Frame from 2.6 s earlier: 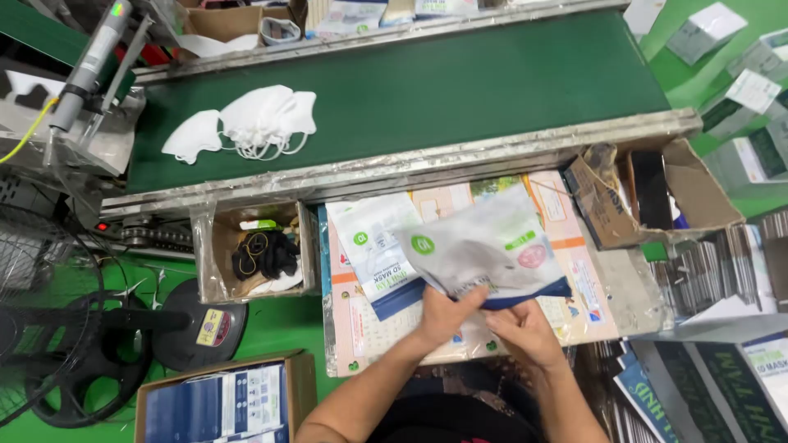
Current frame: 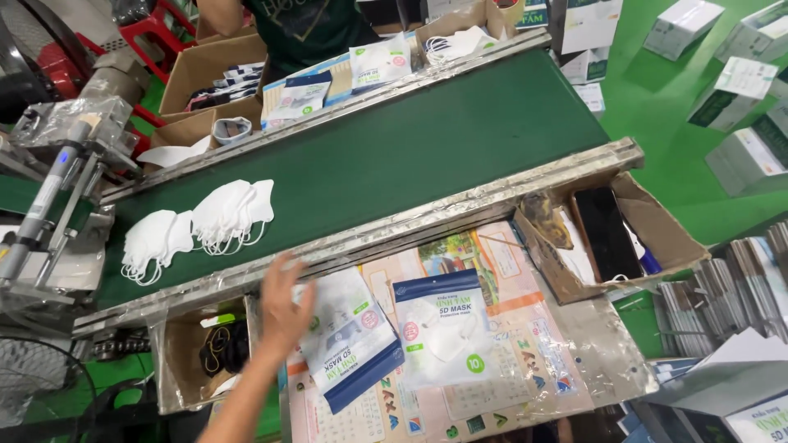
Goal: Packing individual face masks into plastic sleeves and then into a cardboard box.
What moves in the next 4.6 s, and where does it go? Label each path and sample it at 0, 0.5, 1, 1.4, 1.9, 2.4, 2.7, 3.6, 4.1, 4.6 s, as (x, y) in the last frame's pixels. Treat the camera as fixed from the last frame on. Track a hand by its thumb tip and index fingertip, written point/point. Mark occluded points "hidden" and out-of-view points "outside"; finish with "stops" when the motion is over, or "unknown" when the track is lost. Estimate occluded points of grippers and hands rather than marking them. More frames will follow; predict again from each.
stack of white face masks: (232, 213) (250, 206) (299, 171) (439, 311) (432, 386) (421, 388) (438, 415) (482, 357) (445, 379) (460, 398)
white and blue plastic mask sleeve: (345, 338) (345, 338) (345, 338) (345, 338) (345, 338) (345, 338) (345, 338) (345, 338) (328, 336) (339, 379)
left hand: (309, 282)/(301, 263) (258, 236)/(229, 214) (252, 219)/(250, 201) (378, 409)/(376, 377) (372, 421)/(370, 396) (377, 420)/(357, 382) outside/(362, 426) (355, 395)/(350, 382) (345, 388)/(344, 386) outside

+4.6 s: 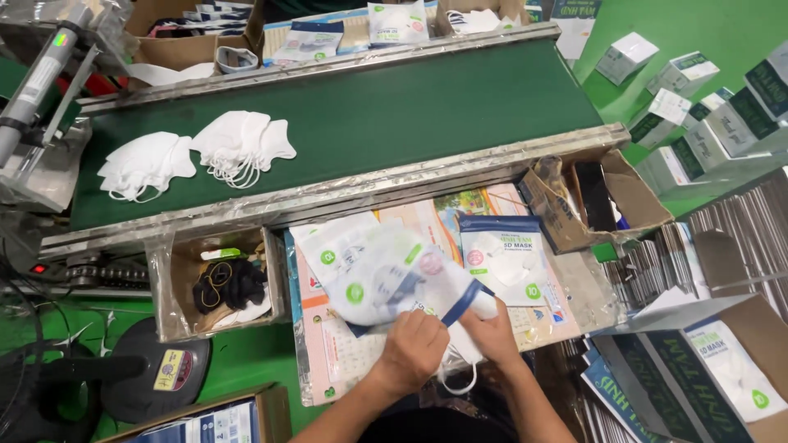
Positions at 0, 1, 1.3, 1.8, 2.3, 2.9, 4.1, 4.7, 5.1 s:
white and blue plastic mask sleeve: (406, 281) (427, 280) (429, 276) (436, 317) (434, 341) (483, 254) stops
stack of white face masks: (145, 165) (145, 165) (145, 165) (145, 165) (145, 165) (145, 165) (382, 216) (475, 300) (451, 303)
single white face mask: hidden hidden hidden hidden hidden hidden (274, 138) (281, 125) (350, 225)
left hand: (438, 337)/(434, 335) (433, 310)/(429, 294) (438, 316)/(437, 299) (389, 336)/(385, 320) (392, 328)/(389, 317) (382, 303)/(367, 281) (368, 251)/(359, 220) (259, 110)/(240, 107) (349, 242)/(347, 227)
right hand: (455, 306)/(452, 293) (442, 309)/(439, 298) (442, 317)/(439, 281) (463, 325)/(461, 319) (470, 321)/(469, 313) (529, 275)/(546, 252) (434, 314)/(423, 285) (478, 313)/(486, 289) (456, 332)/(455, 303)

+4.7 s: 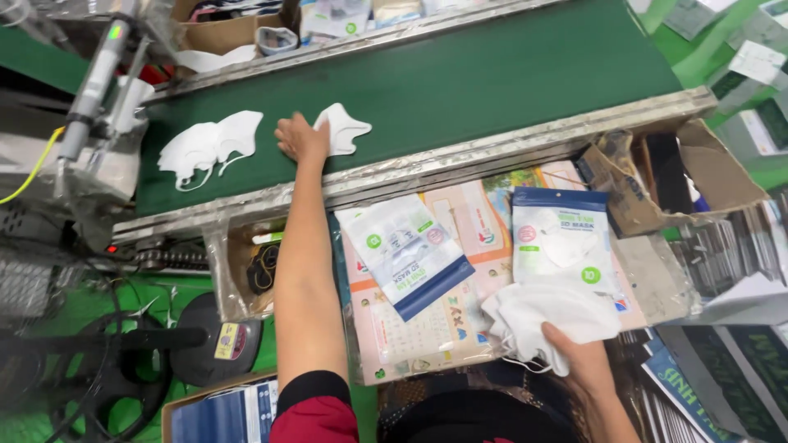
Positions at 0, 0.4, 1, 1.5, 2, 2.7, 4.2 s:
stack of white face masks: (548, 320) (521, 323) (474, 324) (469, 323) (552, 326) (486, 387) hidden
single white face mask: (341, 128) (412, 237) hidden hidden hidden hidden hidden
white and blue plastic mask sleeve: (408, 256) (408, 256) (408, 256) (408, 256) (424, 278) (466, 322) (471, 338)
left hand: (320, 111)/(302, 109) (410, 248)/(408, 232) (464, 347)/(464, 319) (468, 347)/(454, 315) (451, 337)/(442, 330) (486, 349)/(480, 352) (469, 373)/(448, 350)
right hand: (549, 327)/(558, 300) (524, 349)/(523, 316) (486, 344)/(489, 308) (484, 349)/(478, 307) (595, 368)/(575, 354) (529, 333)/(531, 321) (502, 358)/(492, 347)

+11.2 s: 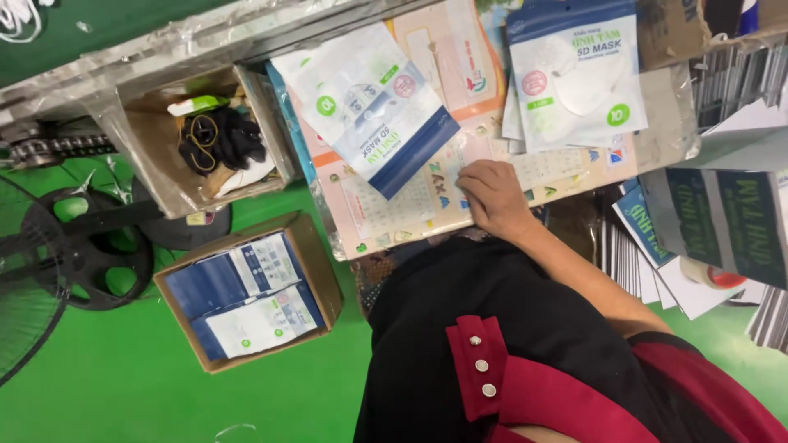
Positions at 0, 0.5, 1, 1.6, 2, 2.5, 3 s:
stack of white face masks: hidden outside outside outside (474, 130) (446, 193) (437, 181)
right hand: (466, 192)/(456, 180) (462, 191)/(453, 180) (462, 188)/(454, 177) (470, 179)/(465, 170) (493, 135)/(495, 100) (453, 187)/(469, 149) (449, 197)/(451, 171)

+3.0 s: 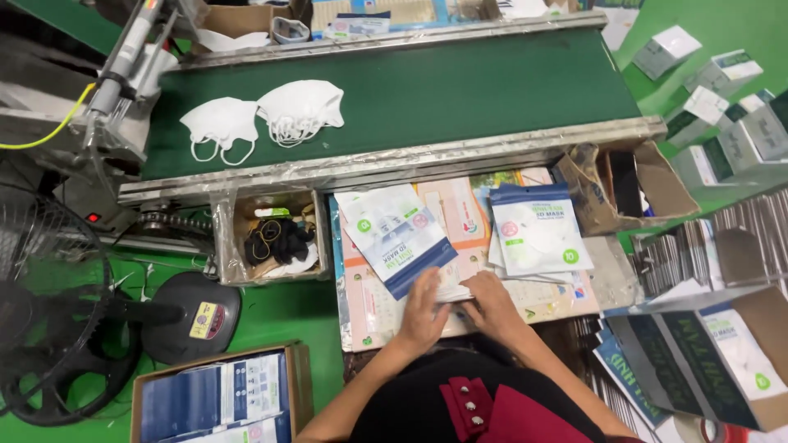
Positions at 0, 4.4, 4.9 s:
white and blue plastic mask sleeve: (400, 239) (493, 308) (501, 320)
right hand: (461, 308)/(462, 285) (543, 308)/(545, 292) (552, 311)/(548, 309)

